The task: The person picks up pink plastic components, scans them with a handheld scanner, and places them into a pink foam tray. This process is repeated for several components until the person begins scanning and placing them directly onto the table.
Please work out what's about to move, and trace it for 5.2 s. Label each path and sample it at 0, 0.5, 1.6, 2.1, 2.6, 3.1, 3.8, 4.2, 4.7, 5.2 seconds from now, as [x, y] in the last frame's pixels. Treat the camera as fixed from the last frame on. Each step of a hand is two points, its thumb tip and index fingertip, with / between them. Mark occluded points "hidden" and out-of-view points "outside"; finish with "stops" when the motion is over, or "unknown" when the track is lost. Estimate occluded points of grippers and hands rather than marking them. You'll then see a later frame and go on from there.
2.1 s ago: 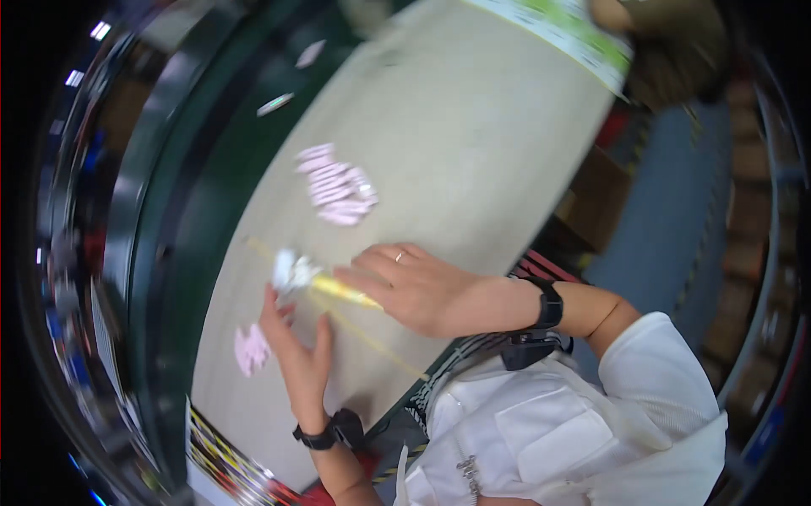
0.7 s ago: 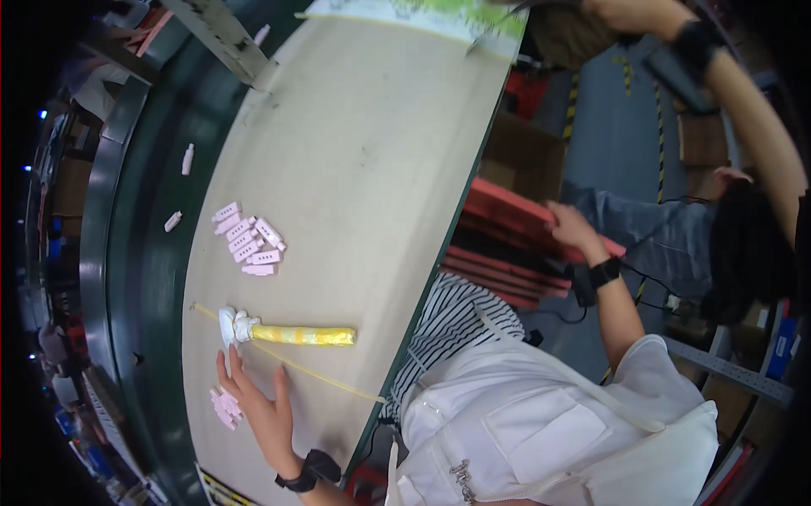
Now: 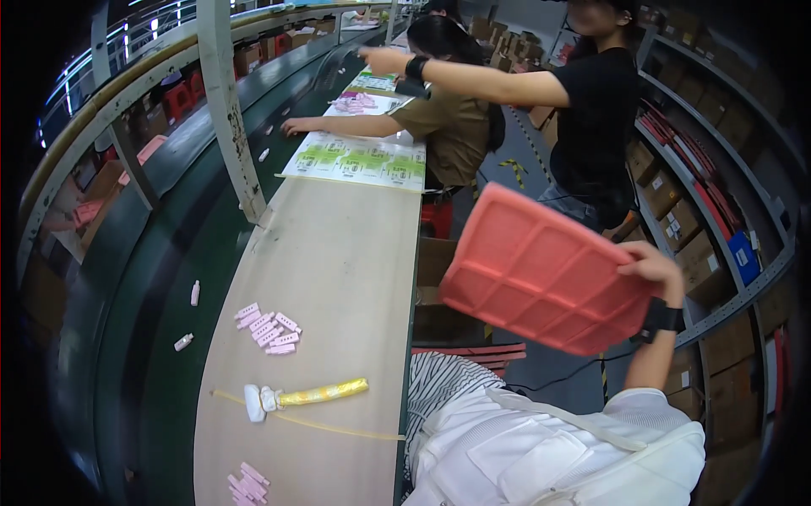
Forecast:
pink foam tray: [547, 273] [441, 195] [246, 334] [236, 365] [226, 405] [219, 408] [229, 442] outside outside outside
bunch of pink components: [248, 486] [248, 486] [255, 504] [253, 497] hidden [183, 494] hidden hidden hidden hidden
left hand: outside outside [262, 502]/[242, 502] [268, 500]/[254, 499] unknown
right hand: [620, 273]/[610, 258] [629, 102]/[602, 80] [239, 179]/[232, 182] unknown

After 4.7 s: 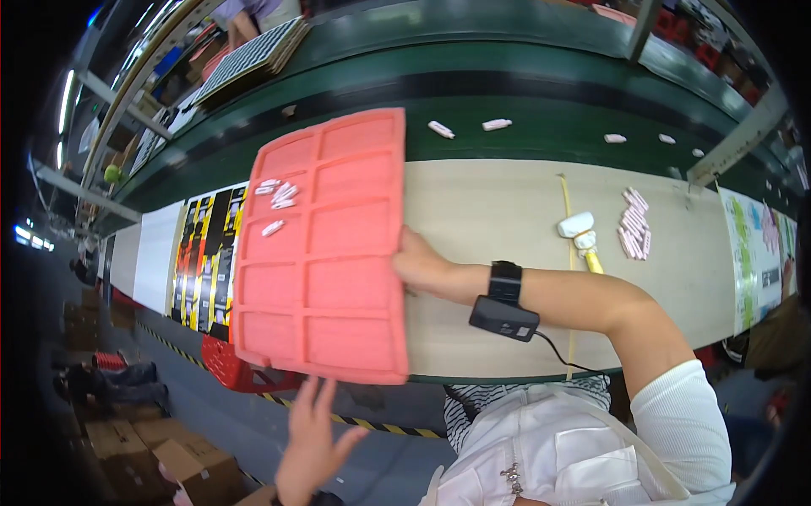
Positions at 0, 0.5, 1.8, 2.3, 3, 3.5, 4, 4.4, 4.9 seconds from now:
yellow-handled mallet with white wrapped head: [589, 254] [589, 254] [587, 285] [574, 314] [604, 273] [590, 277] [586, 283] [584, 276] [583, 271]
pink plastic component: [441, 129] [441, 129] [541, 262] [545, 256] [525, 247] [339, 217] [343, 224] stops
pink plastic component: [497, 124] [497, 124] [497, 124] [497, 124] [497, 124] [497, 124] [431, 120] [531, 242] [540, 257]
left hand: [372, 430]/[337, 381] [478, 210]/[464, 173] [536, 277]/[534, 263] [535, 282]/[542, 252] [509, 266]/[501, 254] [339, 213]/[323, 221] [421, 128]/[412, 120] [525, 257]/[525, 248] [525, 269]/[532, 250]
right hand: [383, 241]/[377, 226] [577, 261]/[585, 213] [562, 264]/[565, 245] [560, 286]/[560, 270] [584, 244]/[581, 234] [574, 242]/[567, 235] [570, 251]/[561, 243] [571, 249]/[563, 233] [559, 250]/[559, 238]

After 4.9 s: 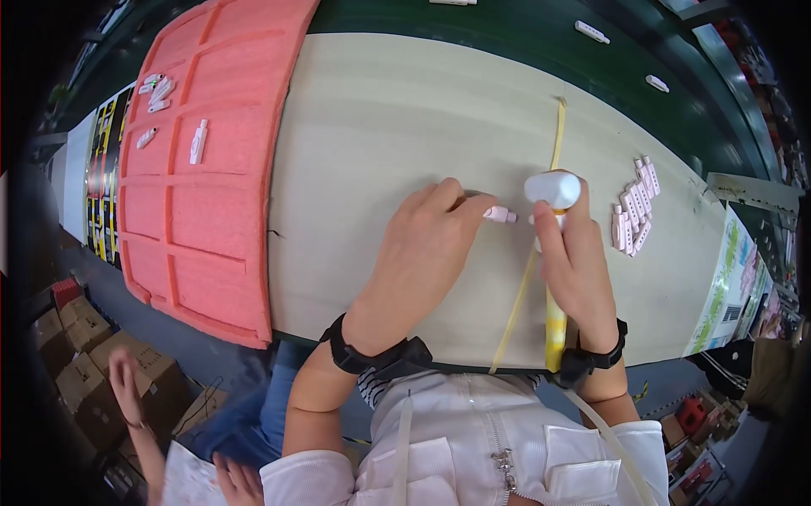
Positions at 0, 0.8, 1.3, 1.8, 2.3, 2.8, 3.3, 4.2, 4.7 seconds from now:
yellow-handled mallet with white wrapped head: [555, 250] [552, 268] [558, 262] [562, 261] [552, 240] [552, 235] [554, 242] stops
pink plastic component: [499, 214] [497, 218] [208, 119] stops
pink plastic component: [452, 3] [452, 3] [452, 3] outside [446, 66] [465, 112] [509, 133] [598, 193] [614, 198]
left hand: [472, 225]/[490, 200] [475, 226]/[474, 207] [227, 120]/[211, 126] [375, 5]/outside [429, 81]/[440, 60] [453, 120]/[462, 88] [492, 136]/[497, 99] [596, 205]/[610, 133] [612, 232]/[618, 143]
right hand: [532, 217]/[536, 193] [539, 221]/[537, 202] [554, 215]/[546, 198] [555, 212]/[549, 197] [545, 213]/[549, 189] [546, 210]/[557, 175] [548, 212]/[559, 181] stops

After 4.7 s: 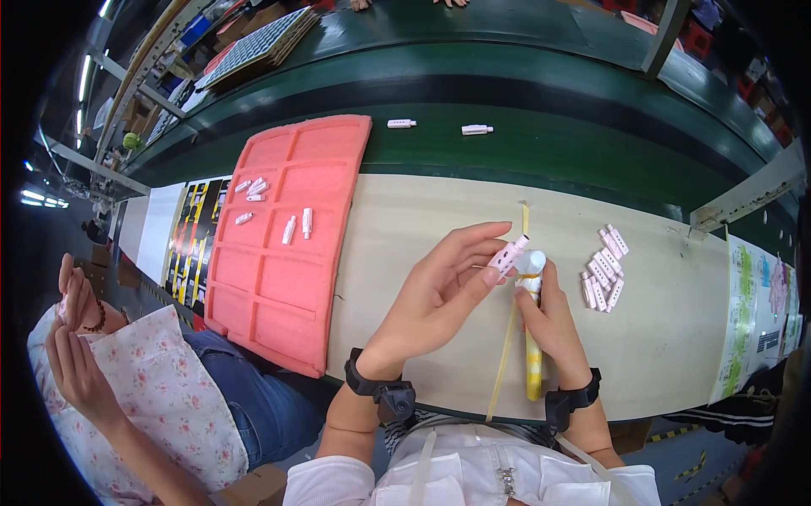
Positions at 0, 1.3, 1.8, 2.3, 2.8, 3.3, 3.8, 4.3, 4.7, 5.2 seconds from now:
yellow-handled mallet with white wrapped head: [532, 309] [518, 314] [511, 304] [517, 302] [524, 300] [538, 288] [546, 287] [495, 290] stops
bunch of pink components: [255, 190] [255, 190] [255, 190] [255, 190] [255, 190] [255, 190] [255, 190] [235, 184] [248, 192] [229, 199]
pink plastic component: [307, 223] [307, 223] [307, 223] [307, 223] [307, 223] [307, 223] [243, 218] hidden hidden hidden
pink plastic component: [507, 257] [528, 247] [624, 177] hidden hidden hidden hidden hidden hidden hidden
pink plastic component: [476, 129] [476, 129] [476, 129] [476, 129] [476, 129] [476, 129] [476, 129] [476, 129] [476, 129] [300, 120]
left hand: [497, 275]/[502, 223] [492, 254]/[505, 231] [519, 173]/[529, 140] unknown

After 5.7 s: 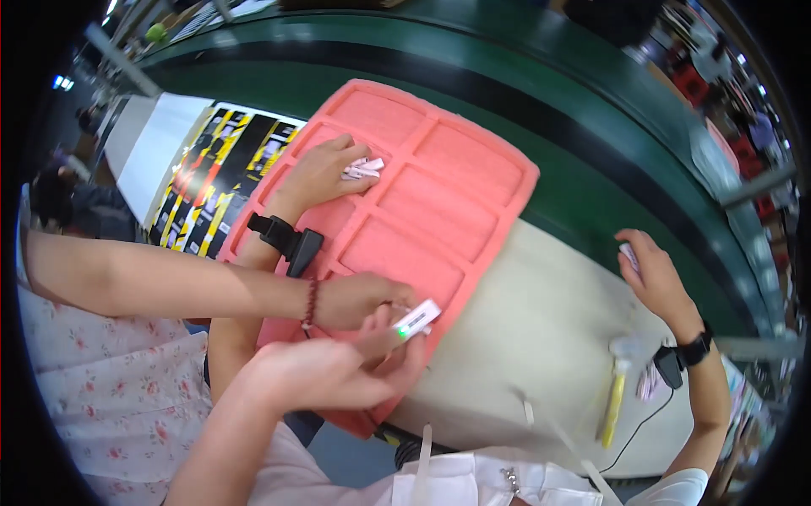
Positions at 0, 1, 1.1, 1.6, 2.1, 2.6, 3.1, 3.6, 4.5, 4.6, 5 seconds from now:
yellow-handled mallet with white wrapped head: [617, 383] [617, 383] [617, 383] [617, 383] [617, 383] [617, 383] [636, 414] [631, 415] stops
bunch of pink components: [362, 168] [463, 232] [509, 280] [655, 363] [674, 379] [672, 372] stops
pink plastic component: [629, 256] [676, 359] hidden hidden hidden hidden hidden hidden hidden hidden hidden
pink component with green light: [416, 320] [416, 320] [416, 320] [416, 320] [416, 320] [416, 320] [416, 320] [416, 320] [602, 411] [607, 415] [613, 427]
left hand: [404, 234]/[405, 226] [475, 374]/[496, 383] [504, 347]/[522, 341] [659, 375]/[655, 361] [680, 381]/[688, 353] [565, 467]/[572, 448] [551, 424]/[549, 403] [537, 408]/[538, 385] [591, 419]/[596, 411] [594, 424]/[599, 415] [599, 429]/[605, 416]
right hand: [633, 267]/[631, 247] [675, 396]/[678, 385] [667, 390]/[672, 375] [655, 386]/[668, 364] [684, 395]/[700, 370] [639, 382]/[657, 346] [649, 389]/[646, 368] [642, 392]/[640, 372] [638, 398]/[638, 376] stops

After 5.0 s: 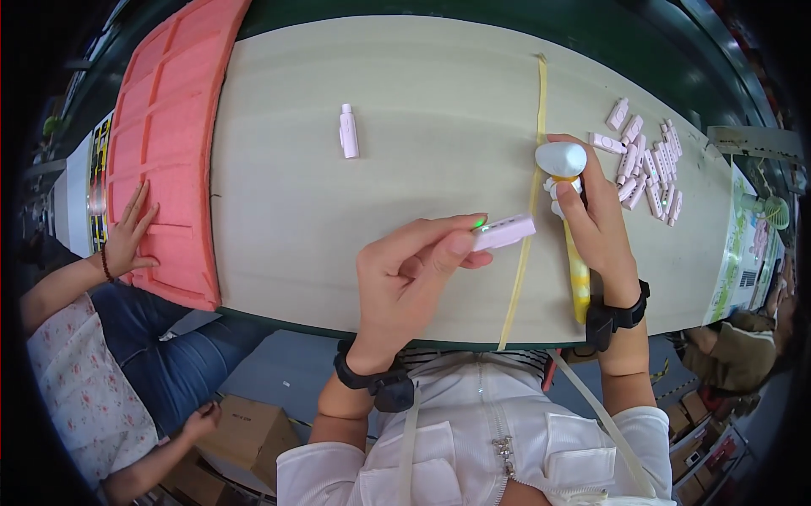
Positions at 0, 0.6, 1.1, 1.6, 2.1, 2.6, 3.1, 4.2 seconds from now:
yellow-handled mallet with white wrapped head: [570, 218] [570, 208] [554, 258] [522, 271] [543, 233] [552, 227] [556, 233] [543, 225]
pink component with green light: [502, 233] [490, 220] [490, 205] [484, 206] [497, 214] [513, 217] [515, 227] [197, 181]
pink plastic component: [348, 132] [348, 132] [348, 132] [348, 132] [348, 132] [348, 132] [348, 132] [487, 206]
left hand: [467, 243]/[474, 216] [462, 224]/[469, 206] [483, 230]/[478, 208] [477, 232]/[474, 215] [487, 239]/[487, 210] [493, 248]/[496, 217] [479, 259]/[483, 222] [459, 223]/[465, 192]
right hand: [559, 185]/[555, 145] [559, 178]/[550, 146] [543, 235]/[537, 188] [511, 242]/[515, 193] [530, 202]/[544, 156] [516, 238]/[550, 150] [516, 247]/[558, 151] [513, 195]/[532, 145]

